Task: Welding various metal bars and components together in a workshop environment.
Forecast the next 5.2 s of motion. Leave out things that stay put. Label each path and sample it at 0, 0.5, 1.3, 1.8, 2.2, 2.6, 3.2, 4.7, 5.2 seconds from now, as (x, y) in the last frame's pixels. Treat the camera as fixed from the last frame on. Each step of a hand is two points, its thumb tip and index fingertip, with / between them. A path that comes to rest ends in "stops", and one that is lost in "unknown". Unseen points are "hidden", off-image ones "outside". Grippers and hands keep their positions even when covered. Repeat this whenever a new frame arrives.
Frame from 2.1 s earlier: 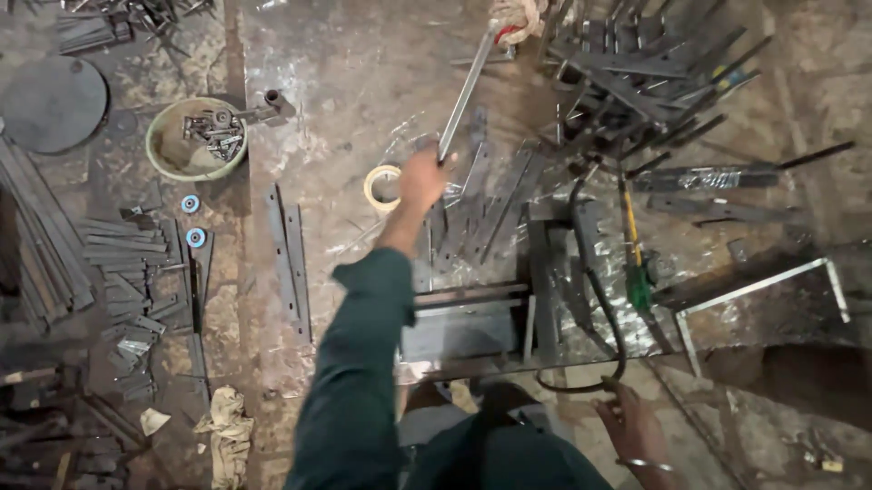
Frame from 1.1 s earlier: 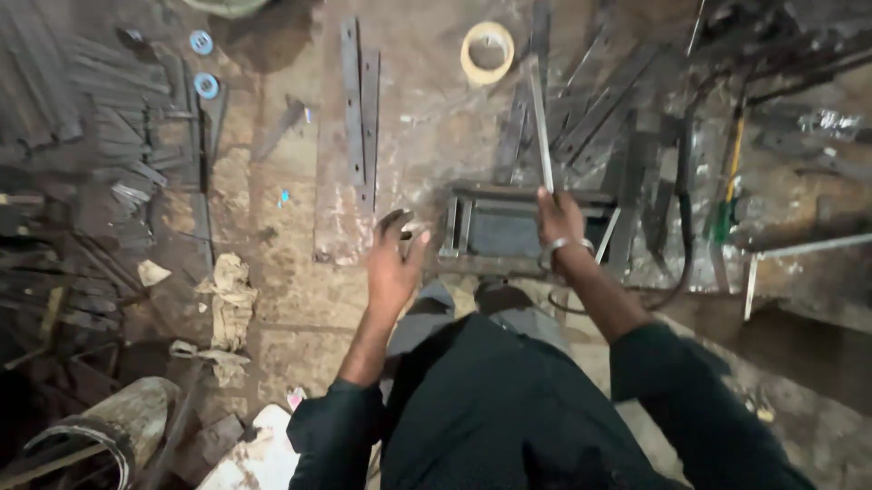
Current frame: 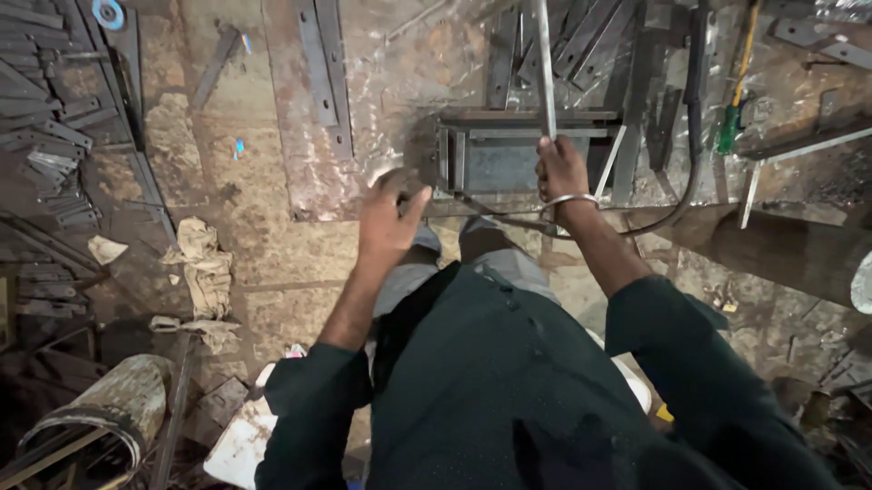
L-shaped welded metal bar: (546, 88) (544, 59) (538, 61) (527, 180) (521, 180) (525, 181) (541, 101) outside outside
left hand: (427, 192)/(414, 172) (425, 191)/(410, 175) (316, 128)/(326, 102) (305, 122)/(313, 71) (310, 111)/(293, 35) (310, 126)/(292, 52) (391, 109)/(383, 96) (596, 149)/(598, 129) (582, 126)/(607, 110)
right hand: (544, 139)/(544, 154) (571, 131)/(561, 152) (593, 138)/(573, 161) (605, 152)/(597, 127) (614, 130)/(612, 109) (618, 125)/(611, 96) (604, 99)/(615, 65) outside outside

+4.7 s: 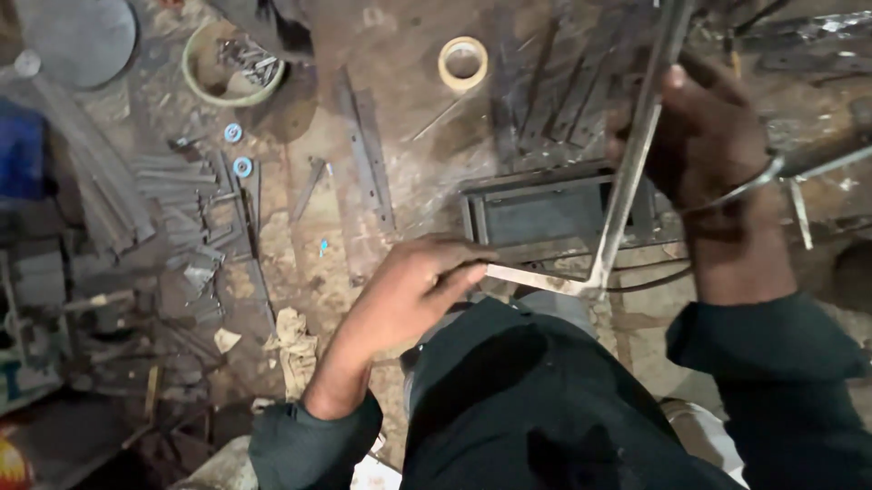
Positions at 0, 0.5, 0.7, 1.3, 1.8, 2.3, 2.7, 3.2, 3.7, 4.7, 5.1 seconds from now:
L-shaped welded metal bar: (640, 143) (594, 189) (558, 182) (585, 150) (592, 135) (597, 138) (597, 141) (585, 158) (595, 150) (577, 174) (514, 153)
left hand: (488, 277)/(494, 257) (466, 265)/(495, 244) (464, 261)/(491, 239) (512, 263)/(514, 250) (491, 254)/(489, 242) (484, 256)/(486, 242) (484, 251)/(487, 239) (498, 233)/(493, 225) (547, 279)/(547, 261) (563, 288)/(562, 276) (465, 223)/(456, 230)
right hand: (656, 77)/(641, 54) (684, 73)/(659, 74) (672, 71)/(661, 83) (581, 155)/(578, 166) (579, 136)/(574, 151) (578, 140)/(573, 153) (576, 144)/(573, 157) (576, 160)/(575, 173) (587, 153)/(587, 168) (576, 177)/(579, 186) (616, 214)/(614, 212)

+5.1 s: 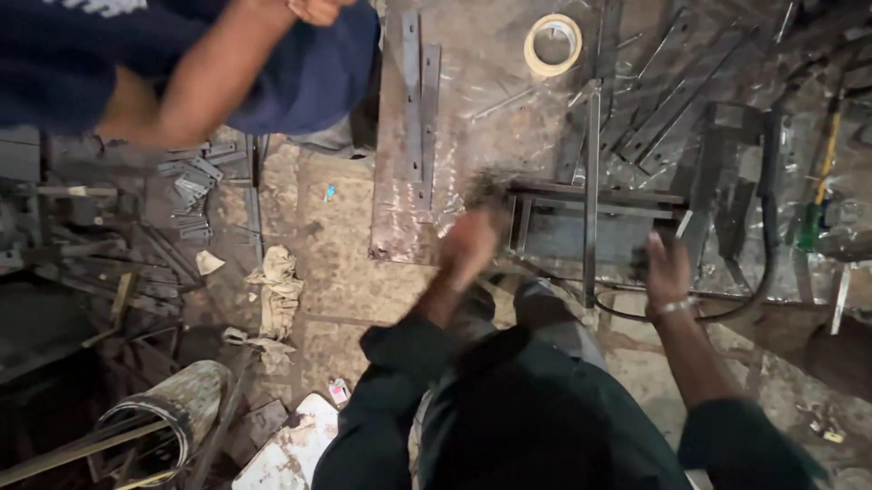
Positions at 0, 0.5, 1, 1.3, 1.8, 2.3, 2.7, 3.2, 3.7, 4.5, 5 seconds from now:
L-shaped welded metal bar: (591, 193) (591, 193) (591, 193) (591, 193) (591, 193) (544, 202) (581, 188) (593, 167) (604, 152) stops
dark slotted flat metal bar: (670, 98) (670, 98) (670, 98) (670, 66) (708, 113) (580, 171) (583, 156) (586, 101) (601, 52) (620, 2) (618, 6)
grey slotted flat metal bar: (411, 95) (413, 110) (392, 133) (408, 118) stops
left hand: (498, 222)/(486, 227) (427, 158)/(405, 156) (423, 201)/(390, 182) (434, 234)/(409, 214) (562, 226)/(550, 194) (555, 217)/(552, 226) (568, 191)/(567, 193) (570, 182)/(579, 178) (598, 166)/(595, 161) (603, 160)/(598, 160) (601, 165)/(598, 168)
right hand: (652, 241)/(649, 239) (645, 276)/(644, 272) (621, 173)/(628, 178) (594, 136)/(618, 147) (682, 206)/(686, 208) (748, 119)/(762, 102) (624, 202)/(624, 193) (614, 194)/(606, 184) (620, 179)/(610, 173) (612, 58)/(615, 74) (609, 61)/(612, 77)

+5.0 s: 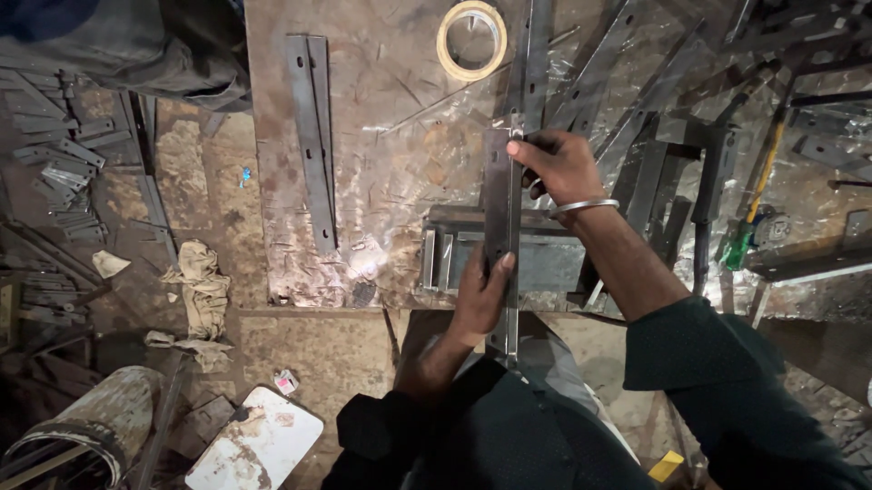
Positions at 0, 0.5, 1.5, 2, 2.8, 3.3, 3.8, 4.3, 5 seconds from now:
L-shaped welded metal bar: (514, 234) (516, 240) (519, 236) (506, 213) (515, 207) (513, 207) (514, 210) (509, 206) (493, 219)
dark slotted flat metal bar: (497, 234) (499, 239) (490, 257) (473, 240) (481, 230) (475, 235) (477, 236) (473, 233) (467, 233)
left hand: (508, 257)/(507, 249) (511, 259)/(509, 251) (503, 259)/(498, 241) (488, 227)/(471, 205) (498, 218)/(479, 192) (497, 217)/(483, 189) (499, 216)/(482, 189) (494, 219)/(485, 192) (483, 246)/(477, 230)
right hand: (511, 148)/(516, 154) (509, 153)/(517, 160) (539, 234)/(540, 224) (549, 308)/(547, 301) (537, 309)/(536, 302) (507, 321)/(506, 314) (500, 320)/(505, 319) (499, 316)/(500, 312) (508, 226)/(508, 224)

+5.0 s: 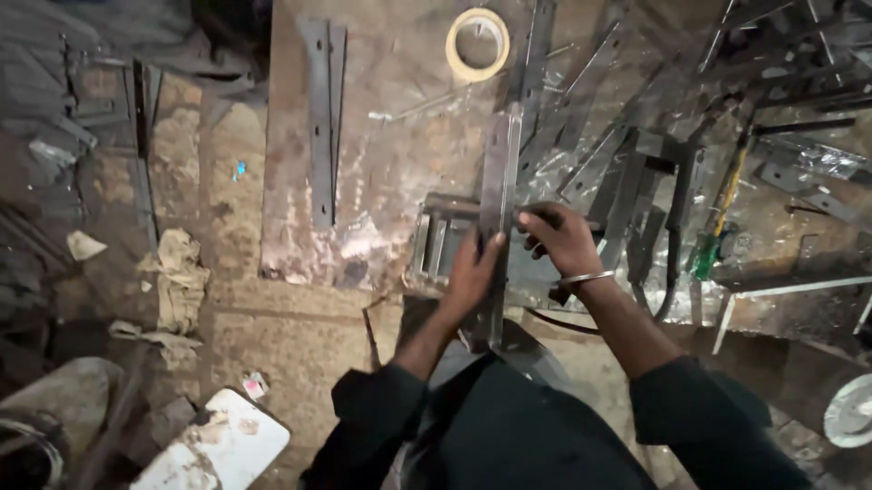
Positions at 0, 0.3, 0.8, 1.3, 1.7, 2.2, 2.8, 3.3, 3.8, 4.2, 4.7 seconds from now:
right hand: (525, 220)/(523, 220) (516, 193)/(516, 198) (515, 193)/(515, 199) (511, 193)/(512, 196) (510, 197)/(511, 201) (514, 186)/(515, 189) (514, 171)/(515, 175) stops

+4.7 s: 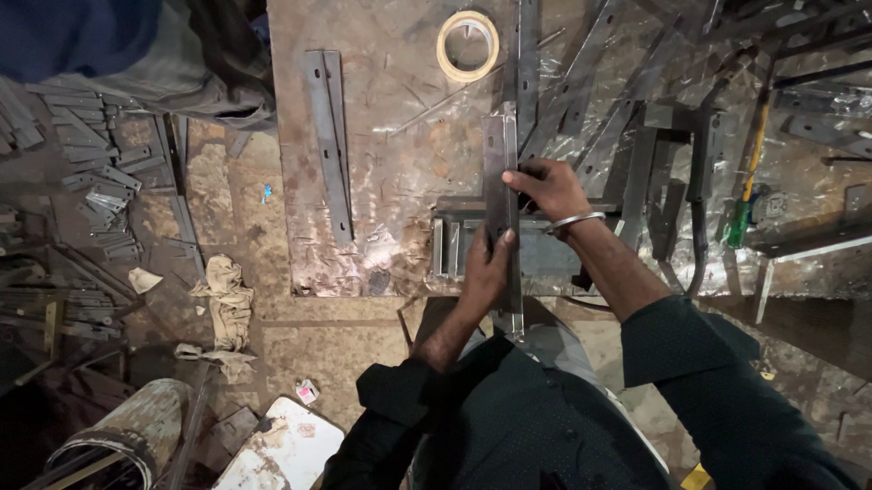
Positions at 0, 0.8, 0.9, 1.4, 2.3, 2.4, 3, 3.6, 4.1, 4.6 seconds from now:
right hand: (506, 176)/(509, 180) (503, 131)/(508, 130) (503, 131)/(507, 129) (500, 132)/(506, 131) (495, 129)/(502, 133) (494, 131)/(500, 133) (496, 141)/(503, 132) (491, 136)/(498, 134) stops

